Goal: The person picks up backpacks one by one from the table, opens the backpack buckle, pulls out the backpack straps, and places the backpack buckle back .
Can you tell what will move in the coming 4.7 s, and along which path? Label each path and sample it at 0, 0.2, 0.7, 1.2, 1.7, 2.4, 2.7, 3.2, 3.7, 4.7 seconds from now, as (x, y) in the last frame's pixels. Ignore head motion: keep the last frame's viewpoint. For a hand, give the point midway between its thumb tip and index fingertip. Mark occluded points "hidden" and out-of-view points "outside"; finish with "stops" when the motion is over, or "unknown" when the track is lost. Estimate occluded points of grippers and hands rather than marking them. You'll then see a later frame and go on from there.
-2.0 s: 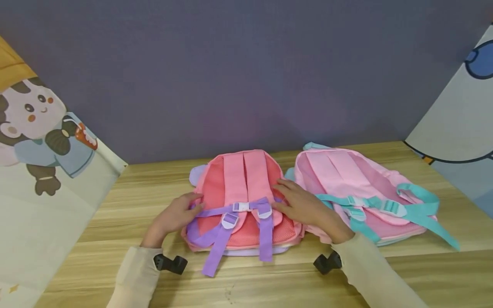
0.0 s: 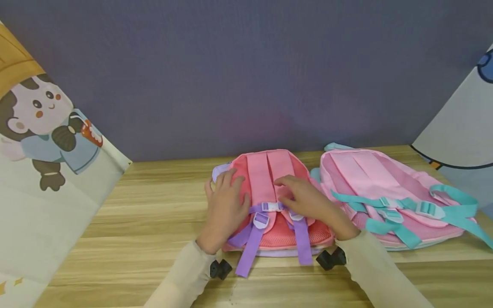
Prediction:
left hand: (247, 189) (261, 196) (269, 212) stops
right hand: (280, 192) (275, 201) (278, 212) (278, 210) (278, 210) stops

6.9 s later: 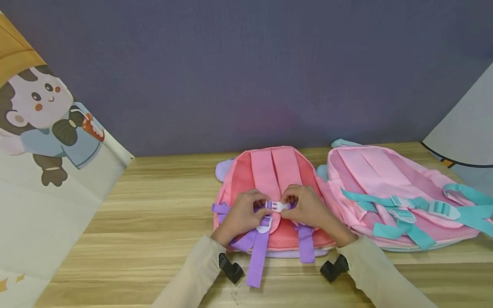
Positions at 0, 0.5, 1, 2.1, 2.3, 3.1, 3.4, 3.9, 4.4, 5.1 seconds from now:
right hand: (284, 210) (287, 210) (287, 210) (273, 206) stops

